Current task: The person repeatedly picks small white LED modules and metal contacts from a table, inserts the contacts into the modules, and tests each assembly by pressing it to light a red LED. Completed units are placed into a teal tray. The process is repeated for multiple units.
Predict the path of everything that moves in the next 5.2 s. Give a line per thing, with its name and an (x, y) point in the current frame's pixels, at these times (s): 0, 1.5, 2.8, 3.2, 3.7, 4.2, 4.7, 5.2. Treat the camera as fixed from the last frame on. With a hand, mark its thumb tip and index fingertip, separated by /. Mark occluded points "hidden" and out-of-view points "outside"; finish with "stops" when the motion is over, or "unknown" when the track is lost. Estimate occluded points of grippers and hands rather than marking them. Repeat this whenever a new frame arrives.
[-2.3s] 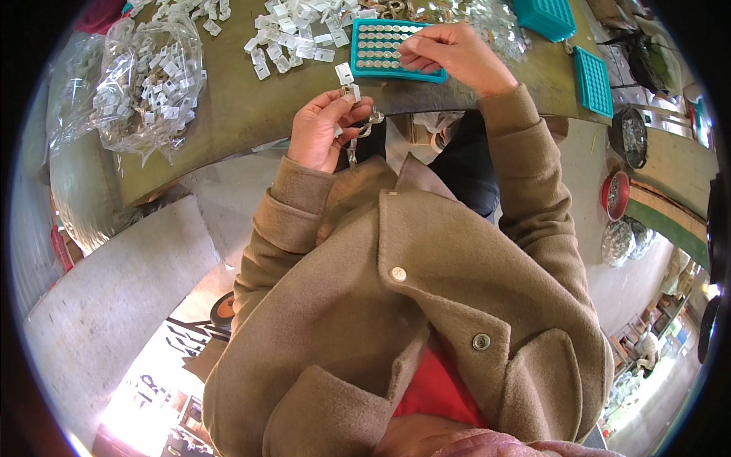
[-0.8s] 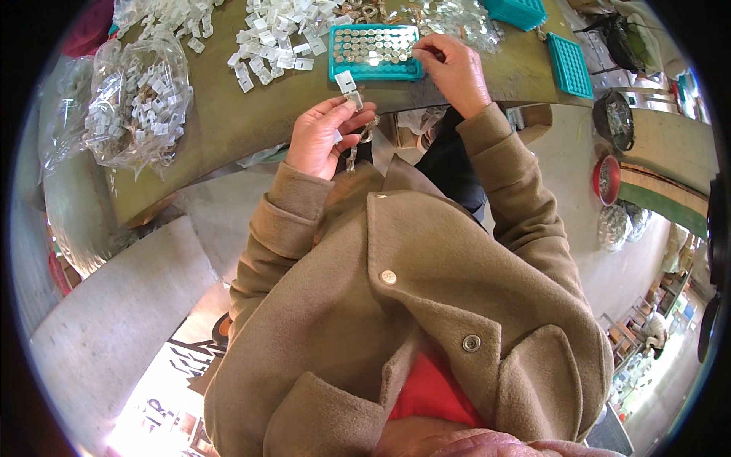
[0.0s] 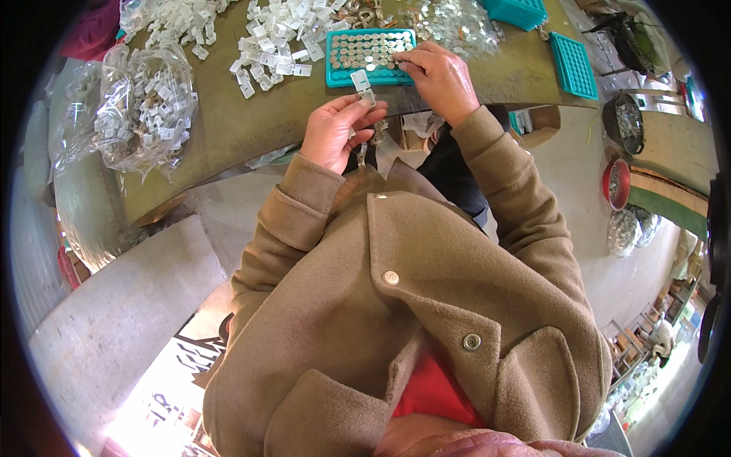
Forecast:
white plastic module with LED string: (364, 88) (367, 87) (365, 88) (360, 83) (361, 96) (365, 100) (384, 117) (385, 107)
silver button battery: (397, 56) hidden (361, 99) (357, 92) (361, 105) hidden hidden hidden
left hand: (364, 99)/(372, 97) (364, 96)/(373, 99) (368, 107)/(367, 92) (354, 100)/(364, 94) (344, 100)/(358, 100) (344, 94)/(365, 100) (376, 116)/(388, 113) (380, 103)/(394, 106)
right hand: (405, 64)/(401, 57) (397, 65)/(395, 58) (377, 99)/(374, 96) (360, 86)/(359, 86) (361, 87)/(342, 89) (366, 110)/(351, 87) (409, 129)/(410, 97) (450, 97)/(455, 80)

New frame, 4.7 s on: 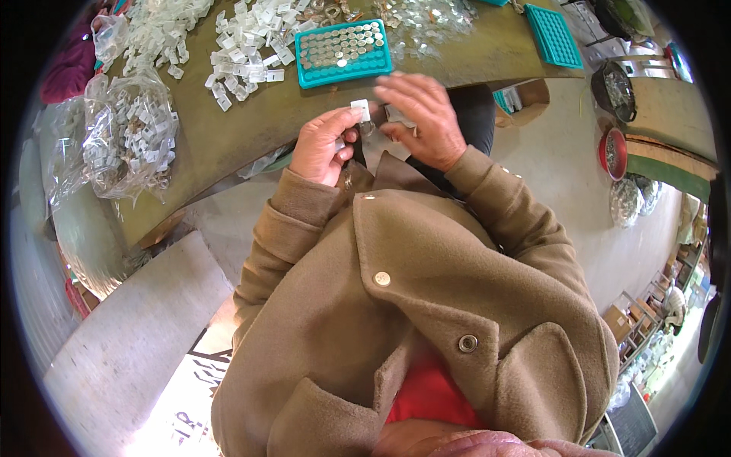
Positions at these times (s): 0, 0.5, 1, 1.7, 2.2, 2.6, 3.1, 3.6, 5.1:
white plastic module with LED string: (361, 111) (361, 101) (368, 105) (374, 101) (361, 99) (342, 100) (342, 103) (345, 112) hidden
left hand: (353, 111)/(365, 107) (355, 98)/(371, 99) (361, 102)/(379, 104) (357, 97)/(376, 101) (342, 95)/(363, 98) (324, 97)/(342, 102) (324, 101)/(344, 106) (336, 105)/(345, 113) (98, 124)/(98, 113)
right hand: (389, 120)/(384, 87) (428, 82)/(431, 65) (429, 95)/(429, 82) (415, 76)/(404, 76) (387, 79)/(381, 78) (365, 89)/(352, 79) (360, 98)/(359, 91) (358, 104)/(357, 99) (369, 10)/(370, 3)

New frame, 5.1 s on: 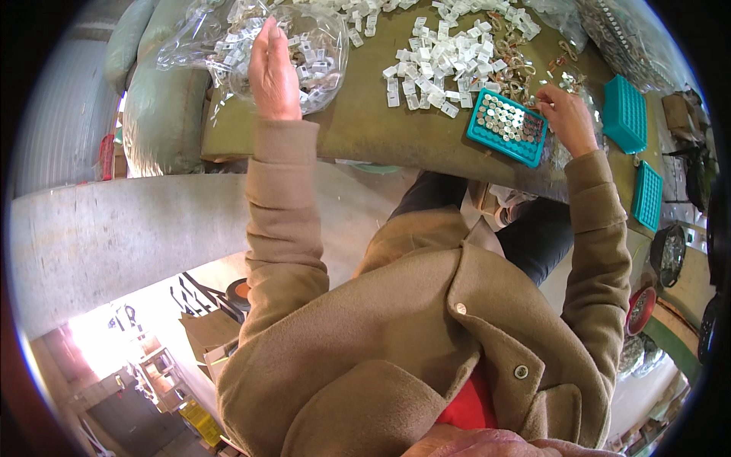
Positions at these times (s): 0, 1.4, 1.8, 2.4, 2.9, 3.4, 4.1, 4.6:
white hinged plastic casing: hidden hidden hidden hidden hidden hidden (408, 110) (454, 124)
coiled LED string with green circuit board: hidden hidden (459, 75) (452, 132) (469, 152) (467, 164) (455, 176) (459, 177)
left hand: (284, 30)/(278, 19) (462, 112)/(471, 105) (459, 98)/(453, 82) (452, 122)/(454, 118) (463, 151)/(461, 148) (412, 95)/(404, 95) (416, 113)/(406, 109) (449, 142)/(454, 123)
right hand: (539, 103)/(541, 96) (516, 63)/(508, 55) (469, 70)/(461, 60) (469, 106)/(469, 100) (475, 142)/(476, 140) (477, 142)/(481, 143) (453, 150)/(457, 149) (464, 144)/(464, 144)

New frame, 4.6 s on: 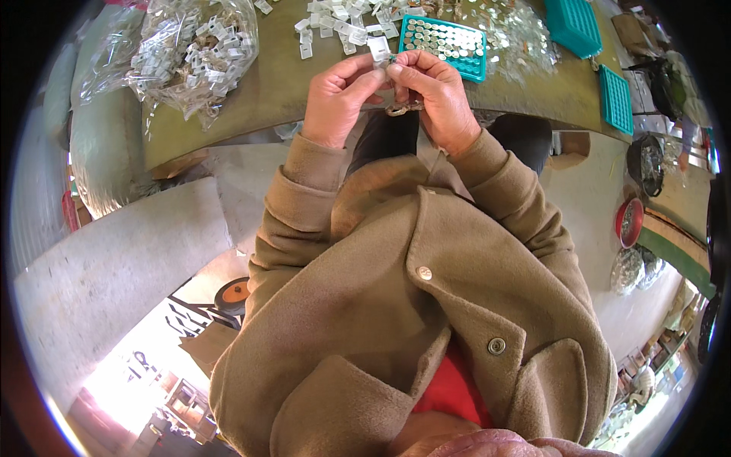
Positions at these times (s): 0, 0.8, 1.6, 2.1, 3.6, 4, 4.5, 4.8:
white hinged plastic casing: (379, 54) (383, 50) (395, 54) (379, 62) (392, 67) (423, 92) (417, 71) (418, 67)
coiled LED string with green circuit board: (397, 105) (396, 110) (401, 90) hidden (421, 105) (425, 110) (428, 115) (431, 113)
left hand: (377, 72)/(379, 54) (376, 68)/(375, 49) (388, 69)/(389, 54) (375, 63)/(385, 62) (382, 69)/(393, 70) (426, 98)/(433, 97) (414, 80)/(424, 77) (415, 77)/(423, 75)
right hand: (393, 69)/(394, 69) (396, 70)/(396, 74) (401, 73)/(401, 73) (396, 76)/(394, 63) (443, 90)/(447, 80) (465, 54)/(464, 51) (456, 56)/(451, 49) (454, 60)/(451, 53)

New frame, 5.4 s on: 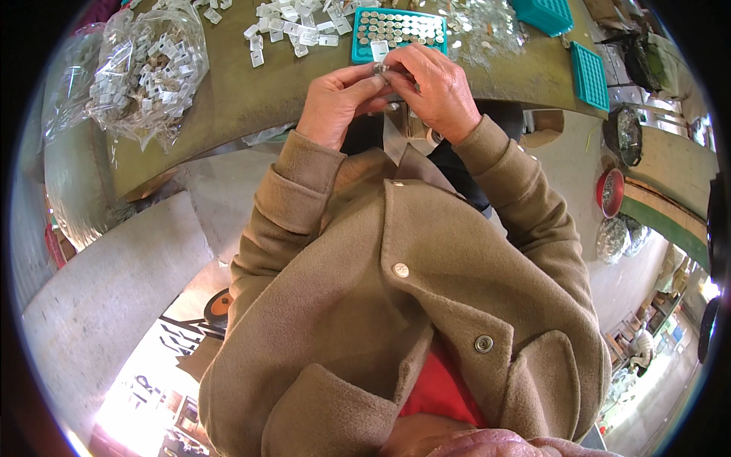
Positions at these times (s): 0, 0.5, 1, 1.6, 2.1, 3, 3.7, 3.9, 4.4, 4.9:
white hinged plastic casing: (379, 59) (380, 64) (371, 63) (377, 61) (388, 61) (362, 74) (401, 111) (413, 115) (420, 99) (421, 100)
coiled LED string with green circuit board: (393, 107) (389, 111) (385, 110) (388, 113) (384, 112) (377, 110) (416, 122) (426, 125) (404, 137) (405, 139)
silver button battery: hidden hidden (398, 47) (376, 71) (379, 71) hidden hidden hidden hidden hidden
left hand: (378, 77)/(383, 69) (375, 75)/(382, 71) (367, 72)/(376, 72) (378, 78)/(386, 71) (381, 80)/(382, 63) (344, 68)/(358, 71) (396, 104)/(408, 110) (409, 117)/(422, 112) (420, 99)/(429, 100) (420, 100)/(430, 101)
right hand: (391, 74)/(394, 64) (405, 70)/(400, 63) (405, 48)/(404, 43) (392, 69)/(387, 63) (391, 63)/(399, 53) (367, 73)/(348, 61) (408, 123)/(400, 94) (447, 107)/(454, 82) (458, 87)/(460, 68) (456, 103)/(462, 81)

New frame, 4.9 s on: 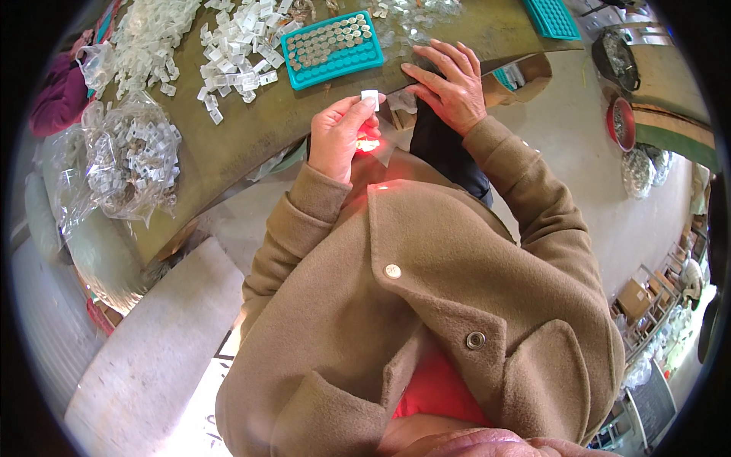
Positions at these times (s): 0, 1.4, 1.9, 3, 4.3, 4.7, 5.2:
white hinged plastic casing: (370, 101) (375, 106) (379, 105) (376, 112) (295, 110) (282, 122) (266, 139)
coiled LED string with green circuit board: (368, 144) (374, 151) (378, 150) (372, 157) (316, 138) (266, 115) (297, 157)
coiled LED string with green circuit board: hidden hidden hidden hidden (301, 5) (251, 48) (266, 104)
left hand: (368, 101)/(381, 98) (373, 107)/(387, 102) (369, 103)/(387, 104) (362, 106)/(380, 118) (288, 86)/(298, 80) (229, 84)/(231, 65) (254, 98)/(265, 92)
right hand: (412, 88)/(408, 65) (417, 84)/(413, 63) (423, 81)/(423, 72) (391, 111)/(387, 103) outside (248, 28)/(246, 25) (263, 70)/(260, 64)

